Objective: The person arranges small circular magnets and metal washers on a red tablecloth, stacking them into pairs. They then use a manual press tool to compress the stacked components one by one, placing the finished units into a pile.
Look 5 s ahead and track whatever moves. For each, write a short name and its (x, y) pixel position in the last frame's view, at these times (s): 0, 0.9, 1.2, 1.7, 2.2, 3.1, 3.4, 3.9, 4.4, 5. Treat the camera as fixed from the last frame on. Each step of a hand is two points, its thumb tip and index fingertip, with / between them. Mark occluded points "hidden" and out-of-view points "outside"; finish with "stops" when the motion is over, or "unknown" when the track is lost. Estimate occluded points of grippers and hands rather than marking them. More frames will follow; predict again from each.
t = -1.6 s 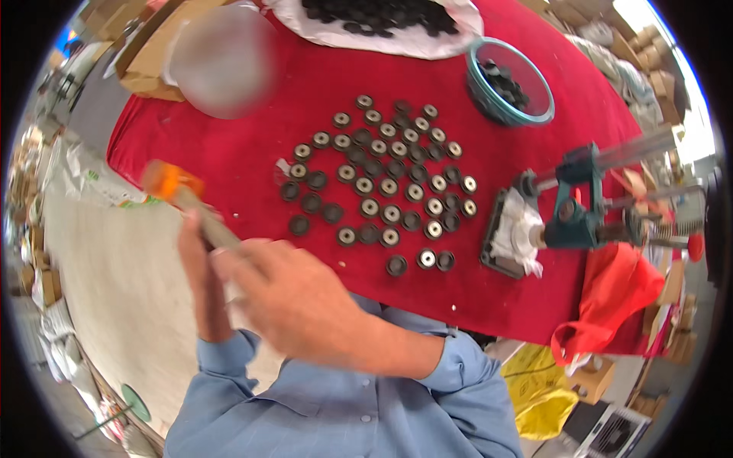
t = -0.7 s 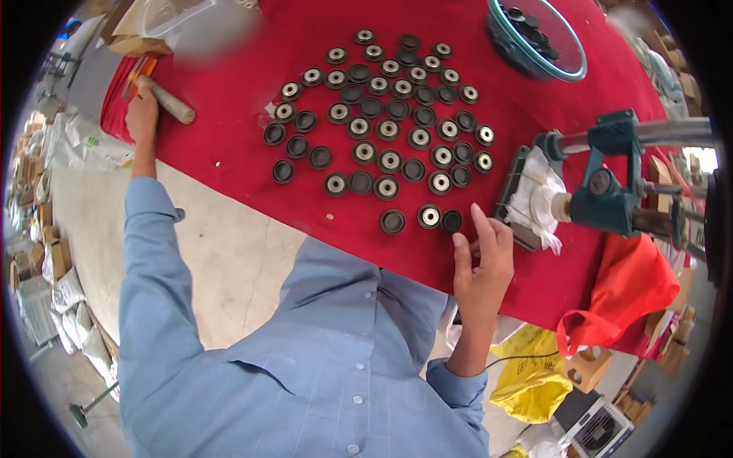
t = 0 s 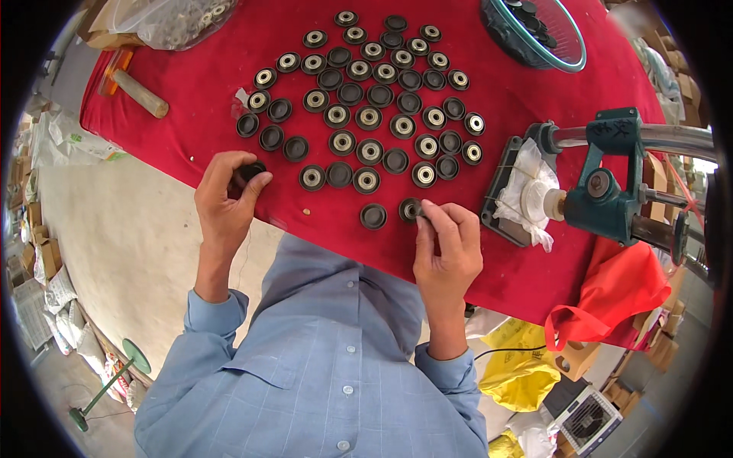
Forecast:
black round cap: (251, 174) (308, 176) (313, 179) (312, 183) (306, 192) stops
black round cap: (373, 215) (373, 215) (370, 220) (428, 170) (423, 164) (421, 173) stops
black round cap: (295, 149) (295, 149) (295, 149) (295, 149) (291, 143) (368, 175) (366, 183) stops
black round cap: (447, 167) (447, 167) (447, 167) (447, 167) (447, 167) (447, 167) (446, 167) (485, 155) (471, 152) (474, 156)
black round cap: (339, 174) (339, 174) (339, 174) (339, 174) (339, 174) (339, 174) (339, 174) (338, 180) (337, 180) (332, 132)
left hand: (265, 174)/(254, 155) (313, 194)/(323, 172) (306, 205)/(317, 179) (308, 207)/(317, 179) (288, 151)/(291, 127) (356, 198)/(370, 186) (344, 204)/(366, 192) (344, 194)/(346, 161) (340, 192)/(338, 161) (330, 143)/(341, 120)
right hand: (421, 217)/(427, 201) (390, 236)/(400, 209) (362, 229)/(373, 209) (432, 178)/(432, 167) (430, 178)/(427, 165) (463, 189)/(468, 162) (440, 182)/(454, 161) (485, 154)/(489, 139) (467, 184)/(470, 155) (468, 177)/(477, 150)

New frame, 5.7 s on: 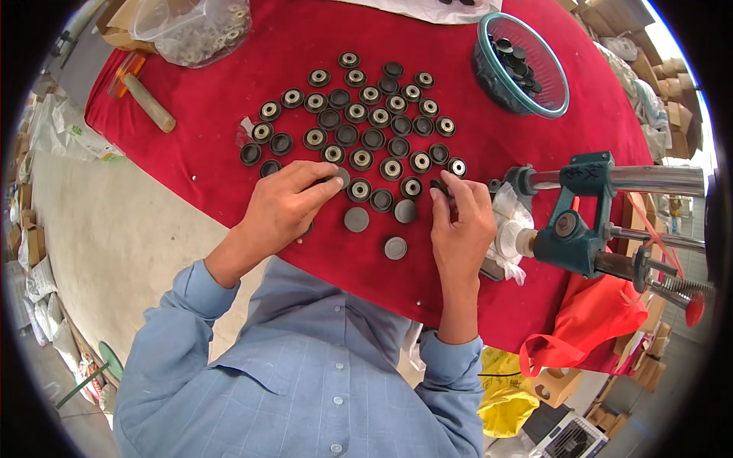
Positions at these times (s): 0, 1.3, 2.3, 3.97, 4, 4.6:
black round cap: (439, 187) (413, 190) hidden hidden hidden hidden
black round cap: (270, 169) (267, 168) (332, 151) (335, 163) stops
black round cap: (381, 200) (381, 200) (391, 189) (361, 191) stops
black round cap: (281, 144) (281, 144) hidden (313, 131) (315, 132) (348, 132)
black round cap: (399, 148) (399, 148) (399, 148) (399, 150) (400, 149) (391, 166)
left hand: (323, 192)/(341, 180) (283, 179)/(284, 160) (325, 164)/(341, 149) (316, 140)/(319, 123) (319, 138)/(323, 121) (345, 158)/(351, 139)
right hand: (435, 194)/(444, 174) (421, 224)/(417, 192) (386, 193)/(396, 177) (400, 153)/(410, 140) (401, 153)/(410, 141) (396, 176)/(396, 165)

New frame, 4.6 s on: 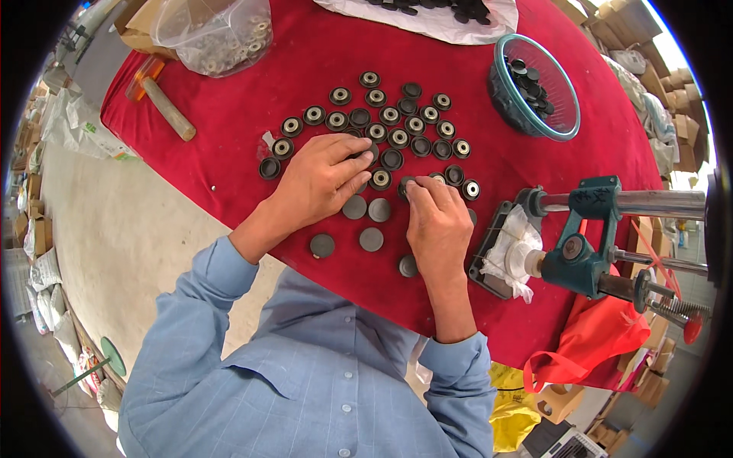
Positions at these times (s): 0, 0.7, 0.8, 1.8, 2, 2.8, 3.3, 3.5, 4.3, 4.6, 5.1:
black round cap: (368, 152) (367, 153) (368, 153) (365, 164) (365, 163) (319, 133) (327, 160) stops
black round cap: (455, 175) (455, 175) (455, 175) (457, 178) (460, 178) (465, 181) (473, 180) (453, 182) (438, 181) stops
black round cap: (269, 168) (269, 168) (269, 168) (269, 168) (269, 168) hidden hidden hidden (268, 169) (269, 172) (288, 145)
left hand: (364, 177)/(370, 159) (354, 183)/(368, 162) (353, 181)/(367, 160) (348, 180)/(359, 155) (353, 173)/(361, 152) (310, 138)/(313, 127) (315, 177)/(326, 157) (312, 184)/(325, 163) (279, 172)/(268, 151) (278, 176)/(270, 161) (283, 157)/(284, 145)
right hand: (412, 196)/(412, 185) (428, 199)/(429, 178) (442, 194)/(445, 172) (453, 183)/(460, 167) (457, 183)/(462, 167) (463, 186)/(469, 170) (467, 187)/(475, 173) (453, 186)/(457, 173) (442, 199)/(441, 181) (444, 215)/(440, 187) (440, 183)/(441, 167)

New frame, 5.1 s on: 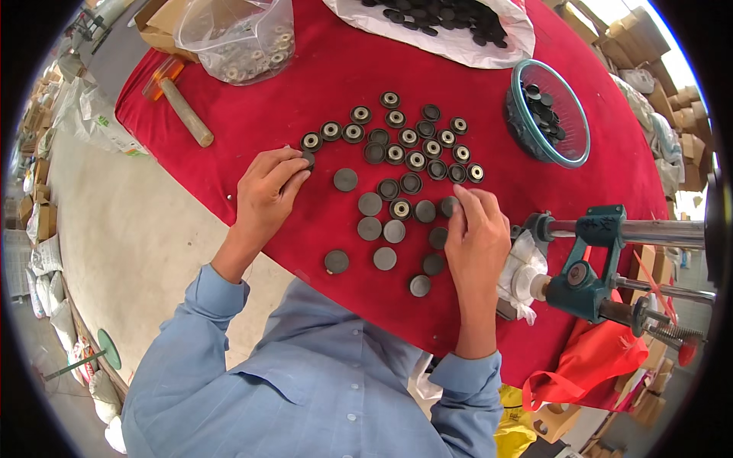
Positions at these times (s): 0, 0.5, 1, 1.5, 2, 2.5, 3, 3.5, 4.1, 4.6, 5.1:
black round cap: (410, 183) (411, 184) (405, 206) stops
black round cap: (388, 189) (388, 189) (388, 189) (384, 189) (314, 133) (312, 137) (308, 138) (309, 142) (309, 142) (309, 142) hidden
black round cap: (457, 173) (457, 173) (457, 173) (457, 173) (457, 173) (457, 173) (456, 173) (472, 185) (483, 210) (482, 212) hidden
black round cap: (374, 153) (374, 153) (374, 153) (374, 153) (374, 153) (374, 153) (374, 153) (370, 158) (298, 122) (308, 124) (331, 128)
left hand: (300, 171)/(302, 159) (299, 180)/(305, 170) (321, 184)/(323, 170) (382, 194)/(384, 177) (325, 139)/(327, 124) (309, 152)/(314, 139) (313, 157)/(318, 140) (368, 165)/(367, 146) (298, 127)/(300, 110) (305, 134)/(308, 119) (329, 138)/(333, 125)
right hand: (453, 206)/(455, 191) (409, 186)/(422, 175) (405, 209)/(407, 204) (401, 223)/(399, 207) (395, 236)/(398, 213) (415, 208)/(413, 187) (443, 172)/(453, 159) (462, 187)/(475, 173) (485, 216)/(488, 206) (473, 249)/(480, 214) (481, 208)/(485, 190)

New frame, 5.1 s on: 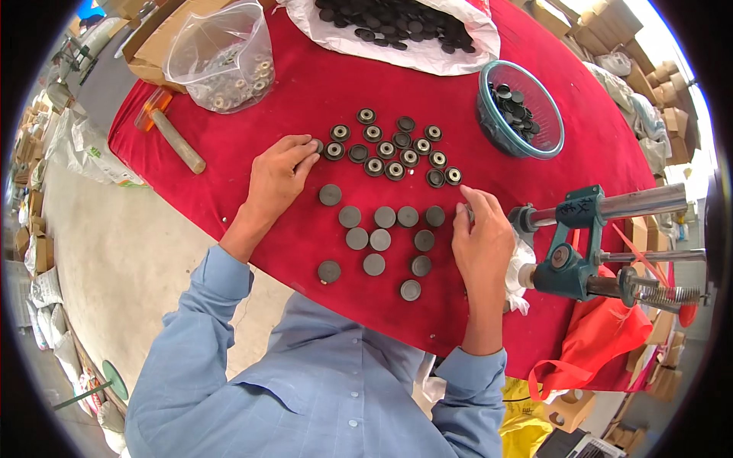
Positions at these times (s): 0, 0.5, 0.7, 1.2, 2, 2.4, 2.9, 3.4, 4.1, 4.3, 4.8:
black round cap: (435, 177) (438, 177) (433, 183) (397, 167) stops
black round cap: (359, 153) (359, 153) (359, 153) (358, 159) (338, 152) (337, 152) (337, 152) (339, 155) stops
black round cap: (402, 141) (402, 141) (402, 141) (402, 141) (402, 141) (402, 141) (402, 141) (402, 141) (407, 144) (387, 153) (373, 167)
left hand: (314, 157)/(317, 144) (312, 172)/(318, 148) (335, 165)/(339, 142) (357, 170)/(363, 150) (334, 164)/(339, 152) (330, 164)/(335, 150) (326, 164)/(333, 154) (328, 171)/(346, 160) (322, 176)/(347, 163) stops
right hand: (463, 208)/(465, 190) (430, 182)/(439, 171) (426, 182)/(433, 170) (398, 174)/(396, 161) (411, 192)/(406, 169) (451, 161)/(453, 148) (405, 183)/(399, 168) (406, 196)/(400, 174) (403, 146)/(406, 134) (389, 157)/(392, 148) (384, 186)/(378, 170)

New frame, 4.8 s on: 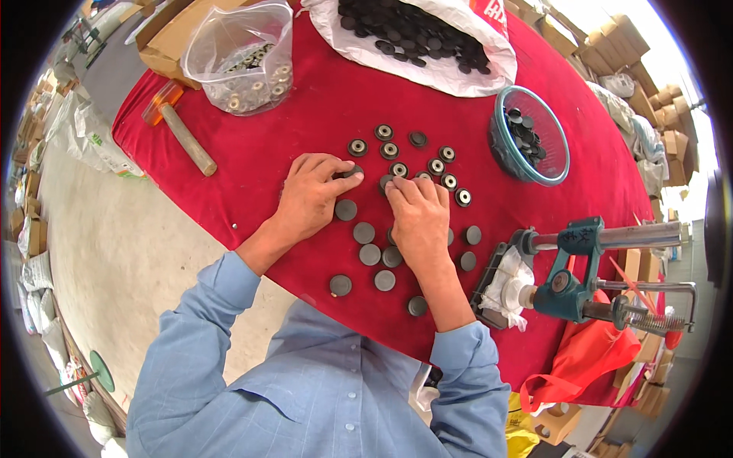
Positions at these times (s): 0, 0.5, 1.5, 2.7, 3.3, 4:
black round cap: (418, 139) (418, 139) (366, 123) (357, 144) stops
black round cap: hidden hidden hidden (481, 196) (454, 201) (480, 196)
left hand: (337, 186)/(359, 179) (318, 161)/(332, 142) (367, 128)/(368, 117) (350, 141)/(354, 134) (350, 154)/(355, 146) (343, 157)/(356, 150)
right hand: (396, 202)/(391, 186) (494, 150)/(493, 134) (507, 113)/(510, 104) (476, 191)/(480, 180) (457, 206)/(461, 190) (473, 199)/(486, 187)

